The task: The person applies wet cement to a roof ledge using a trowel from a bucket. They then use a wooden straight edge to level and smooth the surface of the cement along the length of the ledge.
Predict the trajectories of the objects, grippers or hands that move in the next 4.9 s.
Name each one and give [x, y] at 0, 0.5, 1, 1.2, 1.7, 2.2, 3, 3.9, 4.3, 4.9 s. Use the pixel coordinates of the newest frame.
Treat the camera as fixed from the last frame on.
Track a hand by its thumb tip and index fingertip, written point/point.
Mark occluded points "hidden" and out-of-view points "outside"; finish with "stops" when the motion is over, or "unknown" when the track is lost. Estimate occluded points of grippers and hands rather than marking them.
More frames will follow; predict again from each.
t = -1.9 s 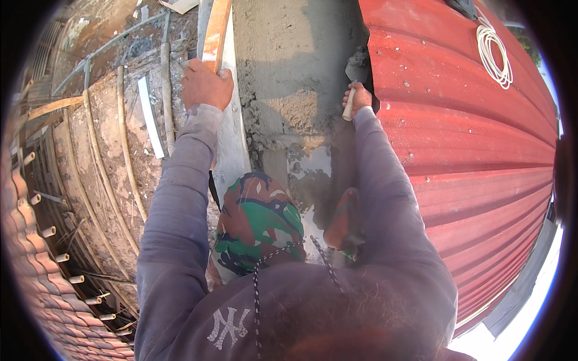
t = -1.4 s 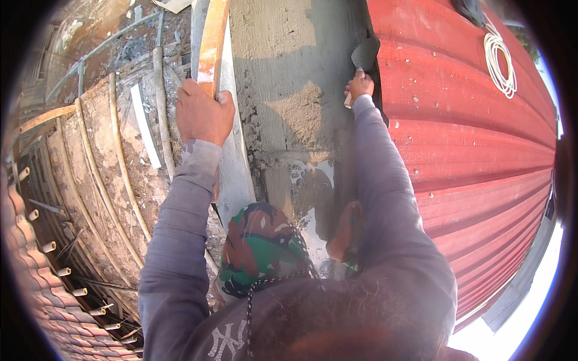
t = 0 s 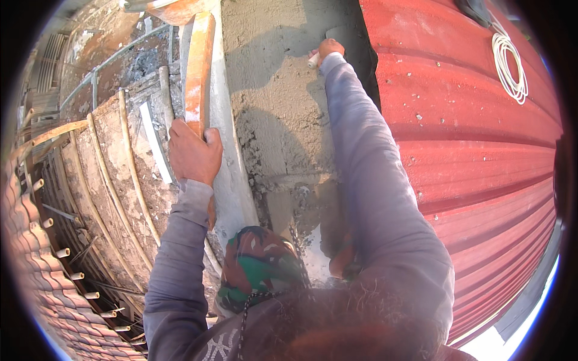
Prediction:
metal trowel with wooden handle: [323, 51] [326, 41] [335, 63] [309, 49] [326, 23] [353, 26] [304, 15] [242, 23] [244, 21] [267, 18]
right hand: [312, 49]/[314, 49] [322, 42]/[321, 49] [332, 58]/[327, 66] [307, 50]/[306, 60] [322, 23]/[321, 35] [346, 23]/[348, 30] [290, 17]/[290, 20] [237, 24]/[234, 36] [241, 26]/[250, 30] [266, 19]/[274, 21]

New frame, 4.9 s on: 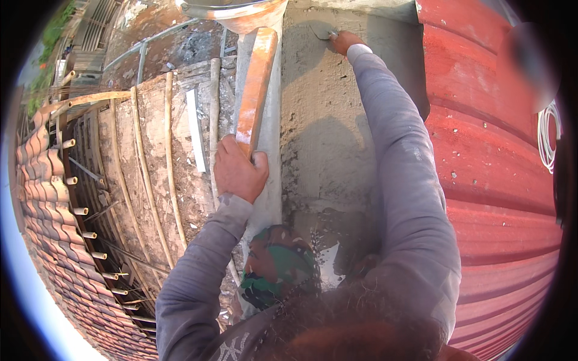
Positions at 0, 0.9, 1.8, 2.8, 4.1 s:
metal trowel with wooden handle: [331, 35] [369, 45] [403, 51] [319, 42] [305, 67]
right hand: [330, 36]/[338, 39] [370, 44]/[380, 47] [401, 43]/[399, 51] [319, 44]/[321, 59] [302, 66]/[310, 85]

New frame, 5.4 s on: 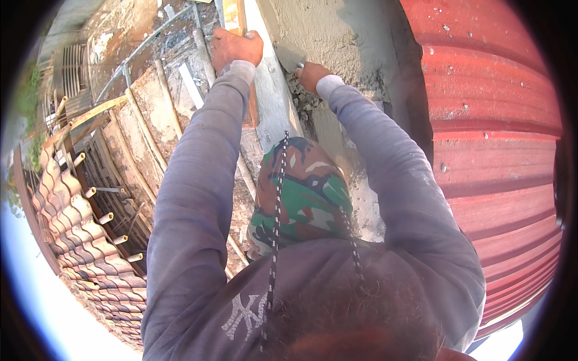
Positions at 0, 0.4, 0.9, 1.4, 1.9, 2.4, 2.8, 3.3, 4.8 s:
metal trowel with wooden handle: [299, 65] [299, 25] [321, 100] [338, 120] [328, 103] [321, 74] [322, 76] [327, 42] [322, 126]
right hand: [297, 70]/[306, 74] [299, 27]/[309, 36] [324, 105]/[331, 104] [332, 134]/[342, 137] [327, 117]/[336, 118] [327, 81]/[336, 79] [330, 82]/[338, 81] [338, 46]/[338, 39] [320, 133]/[330, 137]

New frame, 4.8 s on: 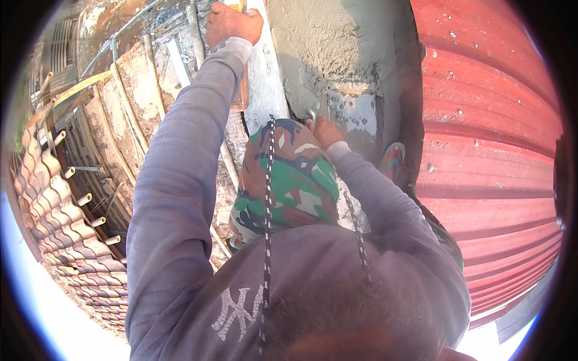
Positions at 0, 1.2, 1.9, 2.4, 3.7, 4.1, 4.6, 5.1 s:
metal trowel with wooden handle: [312, 114] [288, 2] [355, 98] [396, 88] [391, 126] [403, 109] [395, 135] [395, 135]
wooden straight edge: [234, 16] [240, 5] [234, 5] [232, 12] [234, 7] outside [327, 4] outside
left hand: [251, 11]/[218, 11] [252, 14]/[223, 13] [247, 10]/[215, 11] [248, 12]/[215, 12] [249, 12]/[220, 11] outside [342, 26]/[361, 9] outside
right hand: [309, 120]/[318, 125] [284, 4]/[290, 12] [352, 111]/[360, 113] [393, 94]/[398, 100] [390, 128]/[386, 134] [392, 108]/[404, 104] [363, 46]/[370, 25] outside

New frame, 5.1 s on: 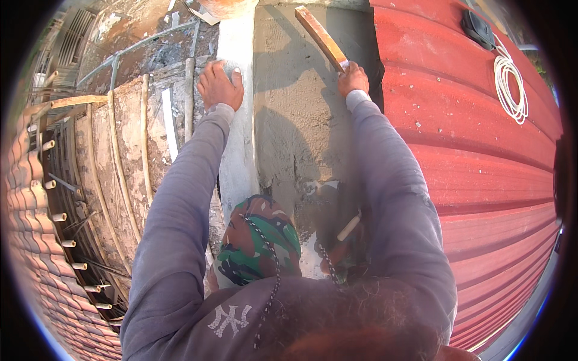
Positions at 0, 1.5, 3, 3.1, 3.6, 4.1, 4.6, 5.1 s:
wooden straight edge: [341, 63] [317, 9] [316, 27] [316, 30] [314, 48] [317, 73] [316, 34] [314, 28]
right hand: [341, 73]/[348, 67] [329, 13]/[330, 9] [328, 31]/[321, 23] [329, 34]/[321, 27] [332, 50]/[320, 41] [336, 77]/[322, 67] [332, 38]/[321, 26] [328, 32]/[324, 24]

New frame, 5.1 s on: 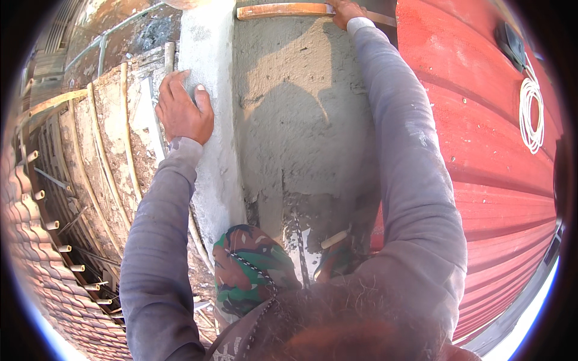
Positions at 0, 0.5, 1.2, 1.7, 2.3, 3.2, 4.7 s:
wooden straight edge: [319, 10] [318, 39] [319, 9] [320, 35] [320, 85] [324, 51] [323, 112]
right hand: [336, 16]/[331, 5] [340, 41]/[326, 28] [335, 13]/[334, 3] [341, 42]/[330, 28] [340, 91]/[329, 78] [339, 57]/[340, 46] [344, 118]/[337, 101]

